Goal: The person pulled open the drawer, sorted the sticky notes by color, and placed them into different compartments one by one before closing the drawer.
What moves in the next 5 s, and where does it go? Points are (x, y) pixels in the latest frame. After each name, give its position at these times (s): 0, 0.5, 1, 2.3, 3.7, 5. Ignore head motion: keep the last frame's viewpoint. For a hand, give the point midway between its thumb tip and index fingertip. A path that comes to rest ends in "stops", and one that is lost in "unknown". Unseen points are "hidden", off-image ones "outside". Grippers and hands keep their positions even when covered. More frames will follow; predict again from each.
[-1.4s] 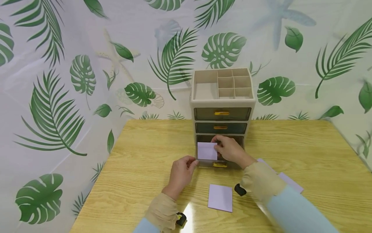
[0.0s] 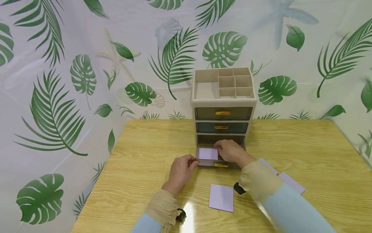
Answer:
lavender sticky note pad: (221, 197) (221, 197) (221, 197) (221, 198) (227, 177) (223, 172)
left hand: (203, 158) (200, 161) (206, 177) (212, 186) (219, 173) (218, 173)
right hand: (219, 144) (227, 155) (234, 182) (231, 190) (240, 169) (237, 175)

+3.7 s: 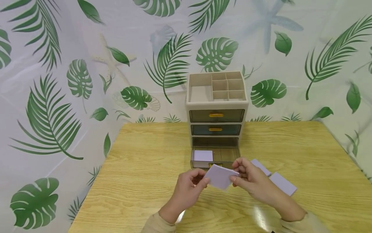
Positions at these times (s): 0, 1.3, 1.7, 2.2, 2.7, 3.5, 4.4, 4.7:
lavender sticky note pad: (221, 177) (217, 172) (218, 176) (221, 181) (231, 156) (224, 150) (229, 159) (227, 158)
left hand: (213, 173) (213, 173) (213, 175) (215, 178) (200, 164) (198, 159) (201, 165) (200, 164)
right hand: (233, 169) (231, 175) (230, 164) (228, 164) (236, 143) (229, 139) (232, 149) (231, 149)

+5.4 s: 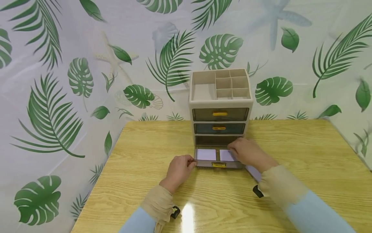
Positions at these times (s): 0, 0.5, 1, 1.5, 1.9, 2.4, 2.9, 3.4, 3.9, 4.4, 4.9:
lavender sticky note pad: (253, 173) (253, 173) (260, 174) (260, 174) (263, 180) (245, 190) (228, 198) (217, 186) (220, 186) (222, 192) (221, 190)
left hand: (201, 159) (197, 167) (203, 178) (206, 180) (205, 182) (210, 181) (217, 184) (209, 174) (217, 179) (217, 184) (214, 190)
right hand: (232, 146) (258, 145) (262, 163) (263, 168) (265, 169) (247, 172) (231, 178) (230, 184) (229, 174) (228, 176) (228, 173)

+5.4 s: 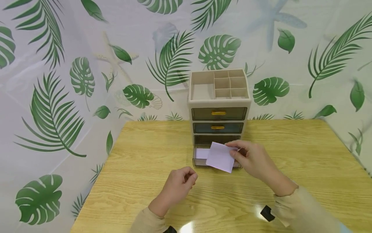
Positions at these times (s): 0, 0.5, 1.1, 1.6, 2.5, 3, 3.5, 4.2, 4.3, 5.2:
lavender sticky note pad: (221, 157) (216, 142) (210, 148) (205, 150) (205, 153) stops
left hand: (202, 172) (198, 159) (198, 158) (199, 157) (199, 156) (199, 157) (194, 163) (190, 173) stops
right hand: (230, 147) (223, 134) (216, 137) (211, 141) (212, 148) (212, 144) (237, 137) (276, 168) (276, 170) (279, 177)

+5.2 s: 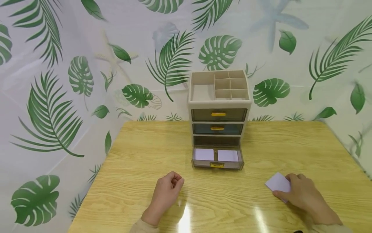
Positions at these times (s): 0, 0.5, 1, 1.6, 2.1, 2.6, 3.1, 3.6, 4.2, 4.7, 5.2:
lavender sticky note pad: (280, 186) (278, 189) (249, 186) (227, 193) (222, 182) (223, 185) (229, 179) (239, 162) (236, 144) (229, 150) (228, 153)
left hand: (189, 175) (196, 173) (213, 180) (223, 183) (221, 177) (222, 181) (212, 177) (197, 155) (200, 159) stops
right hand: (279, 179) (276, 176) (253, 171) (231, 175) (233, 167) (232, 168) (239, 164) (247, 150) (243, 136) (235, 140) (233, 144)

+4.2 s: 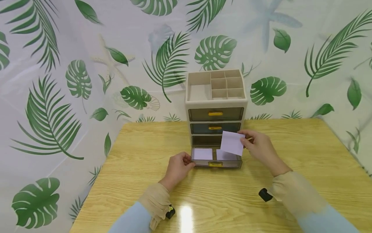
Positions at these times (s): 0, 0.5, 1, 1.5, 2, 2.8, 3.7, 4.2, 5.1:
lavender sticky note pad: (232, 143) (226, 149) (226, 153) (226, 153) (226, 154) (227, 155) (228, 153) (227, 147) hidden
translucent gray drawer with yellow handle: (216, 159) (216, 159) (216, 159) (216, 159) (216, 159) (216, 159) (217, 157) (217, 152) (216, 144)
left hand: (198, 159) (198, 159) (198, 160) (198, 160) (198, 160) (193, 161) (198, 157) (199, 152) (198, 144)
right hand: (240, 134) (232, 139) (231, 143) (233, 145) (233, 148) (245, 161) (242, 160) (242, 154) (240, 146)

